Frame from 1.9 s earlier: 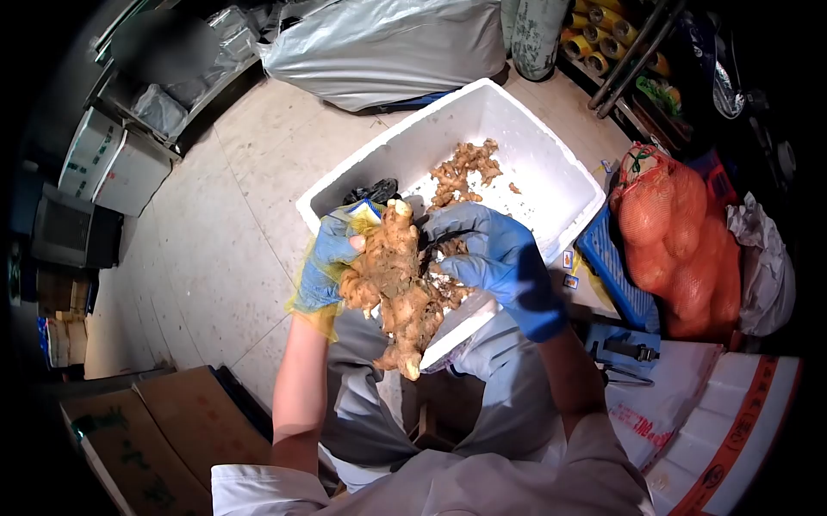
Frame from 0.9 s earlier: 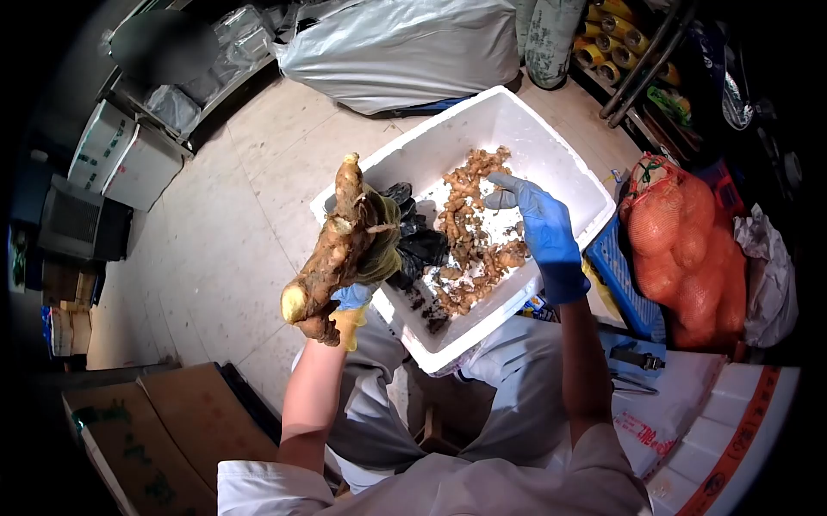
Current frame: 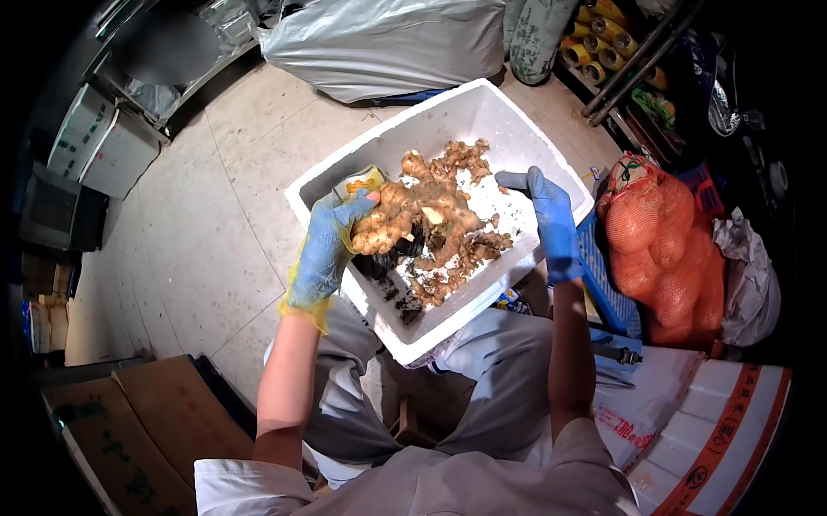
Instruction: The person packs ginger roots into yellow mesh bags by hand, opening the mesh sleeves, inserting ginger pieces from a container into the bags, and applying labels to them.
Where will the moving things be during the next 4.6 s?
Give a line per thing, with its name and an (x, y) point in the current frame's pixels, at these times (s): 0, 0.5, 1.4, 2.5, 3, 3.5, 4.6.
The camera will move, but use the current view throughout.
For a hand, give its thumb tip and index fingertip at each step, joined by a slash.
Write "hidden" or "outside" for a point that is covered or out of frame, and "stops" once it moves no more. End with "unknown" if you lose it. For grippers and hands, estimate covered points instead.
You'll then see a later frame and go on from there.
large knobby ginger root: (416, 217) (436, 212) (461, 345) (430, 375) (430, 311) (442, 301) (471, 215)
yellow mesh bag with label: (326, 248) (354, 252) (384, 308) (412, 310) (421, 280) (440, 268) (485, 214)
left hand: (378, 196)/(384, 183) (381, 187)/(399, 183) (452, 324)/(467, 306) (431, 351)/(443, 336) (412, 277)/(425, 268) (422, 274)/(434, 262) (429, 207)/(432, 186)
right hand: (528, 173)/(512, 169) (474, 192)/(460, 178) (459, 234)/(434, 237) (444, 307)/(432, 295) (477, 248)/(470, 233) (469, 238)/(465, 219) (565, 184)/(560, 178)

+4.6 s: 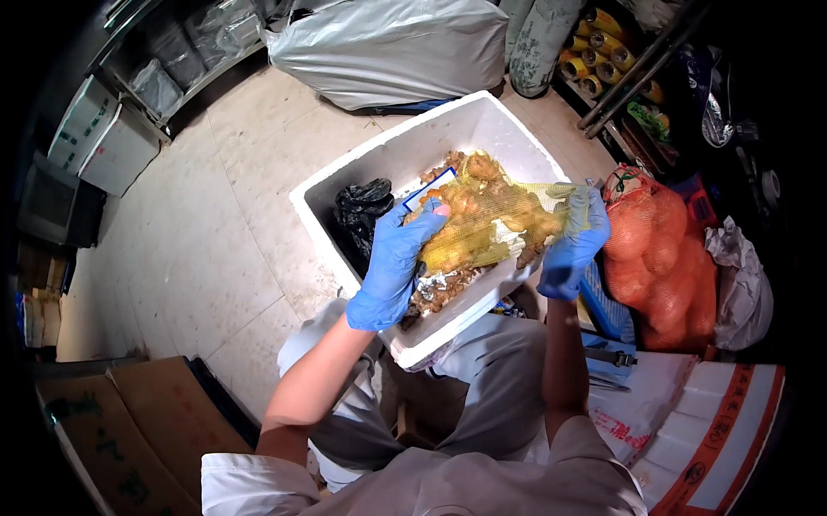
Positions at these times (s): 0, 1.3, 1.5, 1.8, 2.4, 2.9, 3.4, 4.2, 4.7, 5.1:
large knobby ginger root: (482, 219) (420, 172) (410, 171) (419, 179) (408, 182) (392, 169) (430, 177) (630, 324) (634, 386) (607, 377)
yellow mesh bag with label: (494, 219) (442, 175) (433, 173) (442, 182) (425, 182) (414, 164) (453, 171) (639, 314) (640, 376) (607, 373)
left hand: (445, 211)/(446, 191) (366, 176)/(379, 162) (359, 176)/(369, 159) (371, 183)/(372, 167) (368, 188)/(367, 171) (345, 179)/(355, 163) (382, 187)/(389, 171) (682, 315)/(678, 269) (696, 347)/(694, 321) (599, 357)/(618, 347)
right hand: (567, 193)/(563, 187) (550, 207)/(541, 210) (550, 211)/(531, 205) (547, 194)/(515, 165) (419, 221)/(418, 230) (507, 196)/(500, 195) (567, 132)/(559, 128) (697, 241)/(696, 233) (647, 382)/(632, 335) (657, 420)/(642, 415)

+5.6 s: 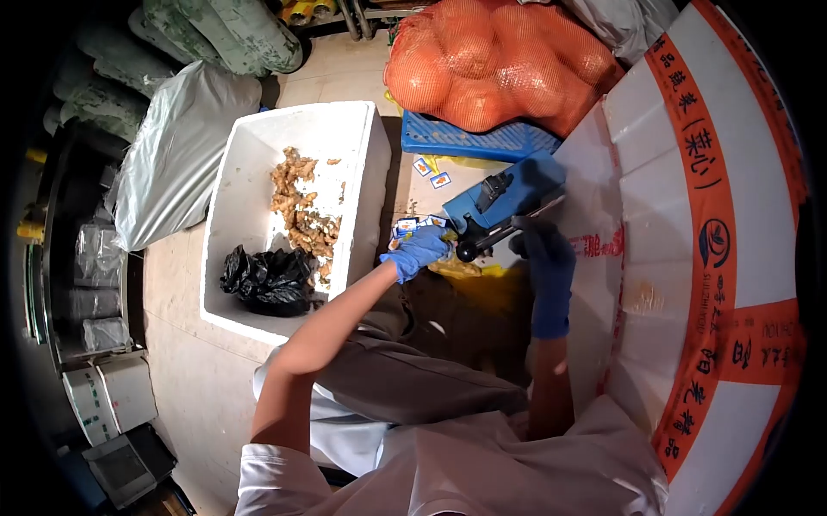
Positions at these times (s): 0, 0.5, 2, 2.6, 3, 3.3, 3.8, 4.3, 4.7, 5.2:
large knobby ginger root: (452, 264) hidden hidden (493, 295) (605, 276) hidden hidden hidden hidden hidden
yellow mesh bag with label: (450, 261) hidden hidden (493, 286) (624, 245) hidden hidden hidden hidden hidden
left hand: (449, 248)/(450, 240) (467, 211)/(463, 206) (463, 264)/(460, 265) (564, 263)/(563, 250) (617, 341)/(605, 243) unknown
right hand: (531, 228)/(524, 223) (476, 248)/(474, 243) (519, 255)/(543, 244) (483, 300)/(493, 258) (659, 316)/(664, 233) (665, 332)/(699, 307) (653, 300)/(651, 276) (453, 279)/(454, 283) (410, 249)/(418, 241) (427, 241)/(431, 240)

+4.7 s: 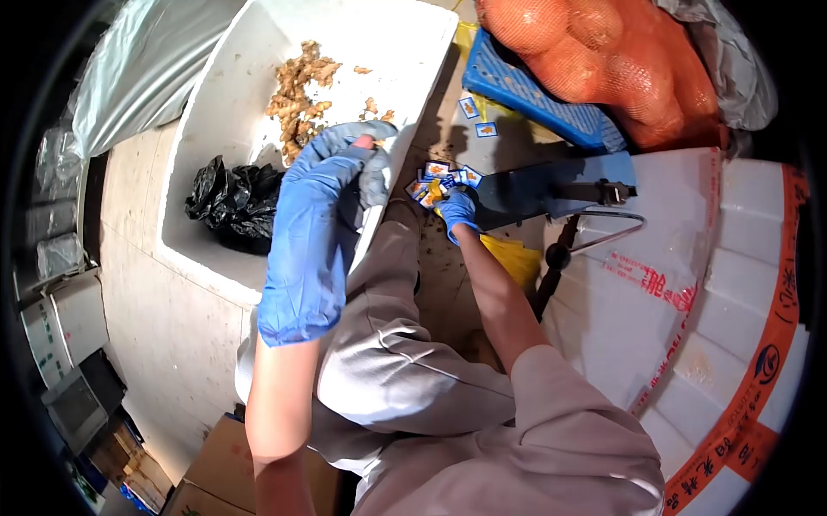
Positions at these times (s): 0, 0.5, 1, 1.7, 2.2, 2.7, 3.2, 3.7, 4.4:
yellow mesh bag with label: hidden hidden (466, 179) (193, 189) (189, 140) (275, 136) (228, 171) (282, 211) (419, 207)
left hand: (364, 145)/(382, 135) (371, 154)/(385, 144) (374, 160)/(388, 153) (159, 138)/(170, 132) (142, 150)/(162, 136) (230, 157)/(231, 153) (209, 189)/(220, 123) (249, 160)/(237, 173) (344, 163)/(343, 178)
right hand: (435, 201)/(445, 193) (458, 197)/(462, 196) (472, 183)/(472, 181) (296, 222)/(298, 200) (166, 115)/(166, 112) (284, 19)/(266, 44) (213, 85)/(211, 79) (249, 154)/(284, 146) (454, 160)/(453, 143)

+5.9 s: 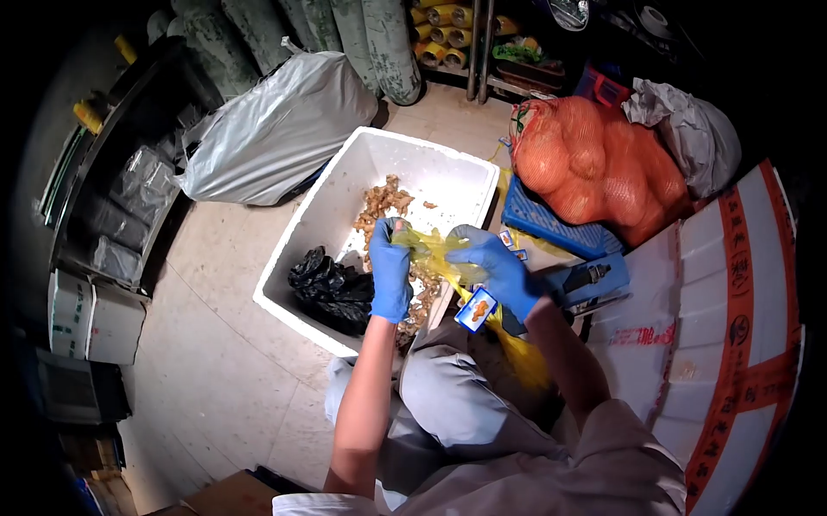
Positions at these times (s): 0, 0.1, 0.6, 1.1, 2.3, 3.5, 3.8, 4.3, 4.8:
yellow mesh bag with label: (437, 255) (447, 253) (432, 253) (436, 250) (456, 251) (444, 304) (314, 284) (279, 288) (331, 265)
left hand: (406, 223)/(407, 232) (419, 227)/(422, 233) (407, 223)/(412, 230) (407, 225)/(414, 225) (442, 241)/(458, 229) (455, 300)/(463, 279) (298, 231)/(304, 226) (285, 246)/(286, 239) (344, 235)/(347, 232)
right hand: (467, 246)/(455, 234) (470, 239)/(465, 235) (453, 256)/(450, 239) (460, 257)/(454, 240) (476, 229)/(454, 212) (454, 297)/(425, 279) (387, 356)/(370, 344) (413, 321)/(412, 324) (385, 190)/(381, 186)

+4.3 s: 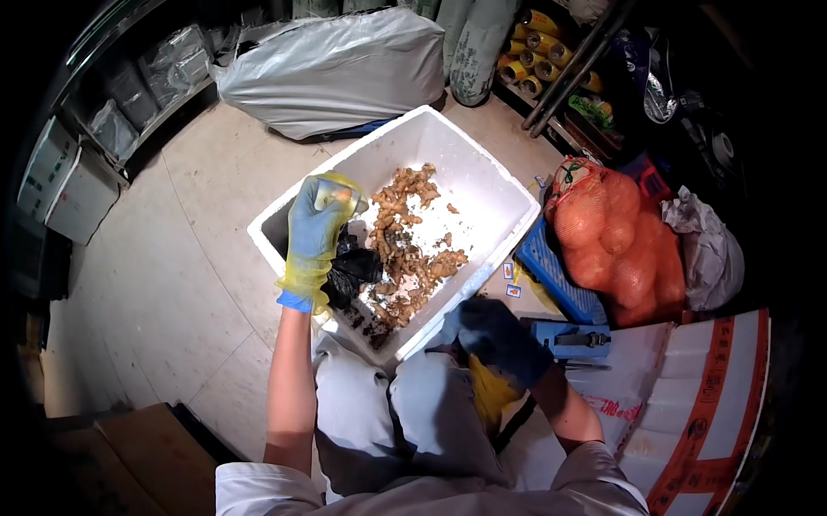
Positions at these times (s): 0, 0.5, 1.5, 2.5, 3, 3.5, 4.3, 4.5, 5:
yellow mesh bag with label: (317, 239) (357, 230) (364, 237) (366, 242) (355, 239) (354, 241) (365, 234) (362, 232) (349, 276)
branched ginger root: hidden (413, 181) (429, 203) (423, 181) (372, 199) (371, 200) (393, 198) (429, 197) (402, 261)
left hand: (347, 194)/(348, 187) (385, 206)/(386, 204) (384, 211)/(386, 211) (384, 215)/(392, 218) (363, 207)/(371, 207) (361, 209)/(367, 207) (387, 207)/(386, 195) (390, 218)/(393, 201) (396, 272)/(398, 245)
right hand: (457, 331)/(453, 333) (424, 177)/(421, 171) (442, 191)/(448, 191) (452, 173)/(446, 181) (408, 211)/(402, 208) (394, 207)/(393, 198) (410, 205)/(416, 184) (445, 191)/(445, 193) (408, 246)/(412, 238)

